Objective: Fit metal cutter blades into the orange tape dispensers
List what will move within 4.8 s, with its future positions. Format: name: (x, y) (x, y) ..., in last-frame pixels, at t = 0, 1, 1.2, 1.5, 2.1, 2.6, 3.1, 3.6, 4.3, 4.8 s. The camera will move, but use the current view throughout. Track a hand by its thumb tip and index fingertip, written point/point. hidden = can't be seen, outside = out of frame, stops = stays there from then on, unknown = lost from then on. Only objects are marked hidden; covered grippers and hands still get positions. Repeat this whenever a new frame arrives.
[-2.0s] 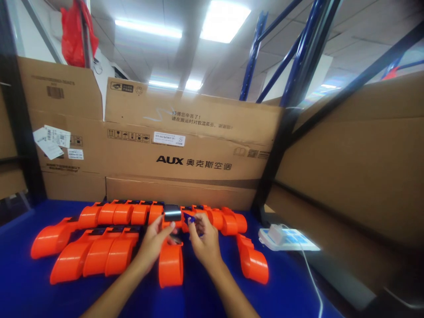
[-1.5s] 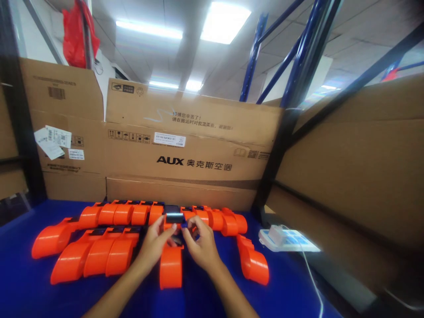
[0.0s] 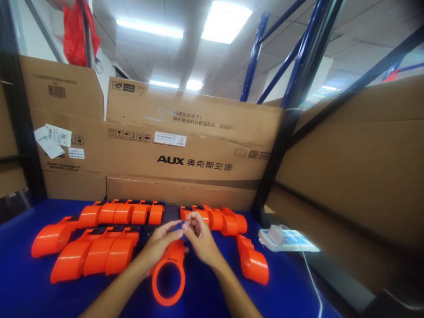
orange tape dispenser: (170, 269) (176, 263) (182, 267) (185, 267) (182, 256) (185, 250) (186, 248) (186, 249) (180, 237) (170, 227)
blue plastic flap: (176, 227) (176, 224) (177, 226) (179, 228) (173, 220) (173, 219) (173, 220) (174, 221) (187, 229) hidden
left hand: (183, 230)/(186, 220) (175, 223)/(180, 222) (177, 227)/(181, 221) (180, 228)/(181, 222) (174, 222)/(176, 218) (175, 221)/(175, 215) (175, 222)/(173, 214) (175, 222)/(173, 214) (172, 226)/(171, 207) (177, 226)/(171, 213)
right hand: (184, 224)/(187, 221) (201, 258)/(196, 252) (201, 245)/(197, 241) (201, 225)/(204, 223) (197, 214)/(192, 218) (197, 219)/(186, 213) (187, 224)/(187, 215) (185, 226)/(184, 217) (180, 237)/(183, 217) (178, 243)/(182, 215)

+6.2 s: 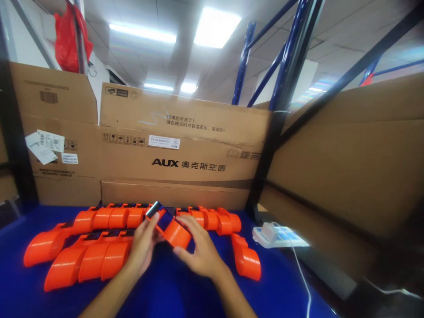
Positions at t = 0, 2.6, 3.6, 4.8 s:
orange tape dispenser: (172, 230) (222, 255) stops
orange tape dispenser: (210, 218) hidden (168, 226) (164, 252)
left hand: (159, 216)/(161, 217) (176, 231)/(184, 233) (159, 215)/(167, 212) (164, 221)/(164, 221)

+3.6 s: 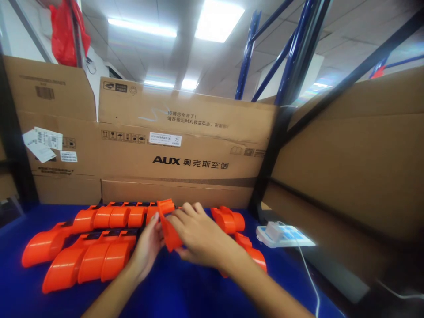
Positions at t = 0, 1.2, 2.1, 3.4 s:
orange tape dispenser: (170, 226) (165, 252) (167, 256) (169, 250)
metal cutter blade: hidden (176, 231) (191, 214) hidden
left hand: (160, 214)/(169, 211) (166, 220)/(165, 221) (168, 222)/(168, 220) (168, 220)/(167, 217)
right hand: (178, 242)/(169, 221) (182, 232)/(180, 233) (189, 215)/(187, 214) unknown

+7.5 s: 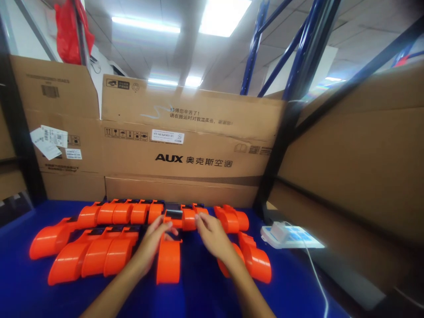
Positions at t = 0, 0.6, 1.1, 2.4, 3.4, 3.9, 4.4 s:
blue plastic flap: hidden hidden (193, 219) (184, 226) (181, 227) stops
left hand: (172, 222)/(173, 222) (172, 224)/(173, 223) (170, 223)/(168, 223) (176, 223)/(175, 217) (176, 224)/(174, 215) stops

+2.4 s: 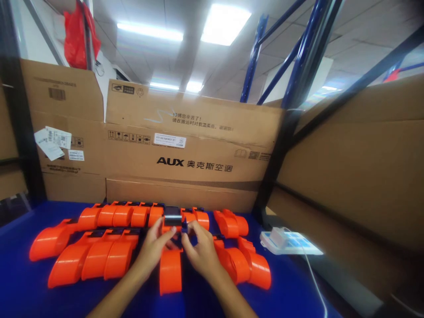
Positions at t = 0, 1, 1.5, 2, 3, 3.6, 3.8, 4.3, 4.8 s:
orange tape dispenser: (171, 262) (171, 262) (171, 264) (171, 265) (169, 272) (165, 260) (165, 262) (164, 263) (166, 259)
blue plastic flap: (185, 230) (182, 231) (182, 232) (180, 231) (176, 230) (166, 218) (168, 222) (168, 221) (166, 219)
left hand: (176, 227)/(175, 220) (177, 228)/(175, 219) (177, 228)/(176, 220) (177, 228)/(175, 217) (176, 227)/(181, 224) (164, 218)/(177, 223) stops
right hand: (186, 232)/(187, 237) (184, 232)/(188, 238) (184, 234)/(187, 239) (185, 235)/(187, 238) (189, 222)/(184, 221) unknown

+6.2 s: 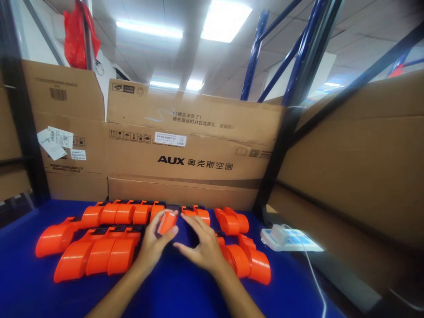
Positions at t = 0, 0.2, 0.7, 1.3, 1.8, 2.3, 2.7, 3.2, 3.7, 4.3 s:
orange tape dispenser: (168, 223) (164, 227) (163, 228) (185, 254) (177, 227) (203, 205) (219, 211) (217, 219) stops
metal cutter blade: hidden hidden hidden (173, 211) (156, 203) hidden hidden hidden hidden hidden
black plastic blade cover: hidden hidden hidden (175, 216) (159, 206) hidden hidden hidden hidden hidden
blue plastic flap: hidden hidden hidden (182, 231) (169, 215) hidden hidden hidden hidden hidden
left hand: (175, 225)/(171, 212) (175, 225)/(170, 216) (174, 226)/(167, 216) (174, 224)/(174, 212) (159, 213)/(161, 212) (157, 210)/(170, 211) (166, 217)/(172, 218) (172, 221)/(176, 223) (182, 231)/(185, 234) (182, 231)/(185, 234)
right hand: (177, 243)/(182, 214) (175, 247)/(178, 216) (174, 247)/(178, 217) (190, 222)/(189, 238) (184, 240)/(184, 219) (214, 205)/(212, 201) (215, 197)/(225, 204) (220, 202)/(224, 208) (229, 214)/(232, 213) (230, 225)/(231, 215)

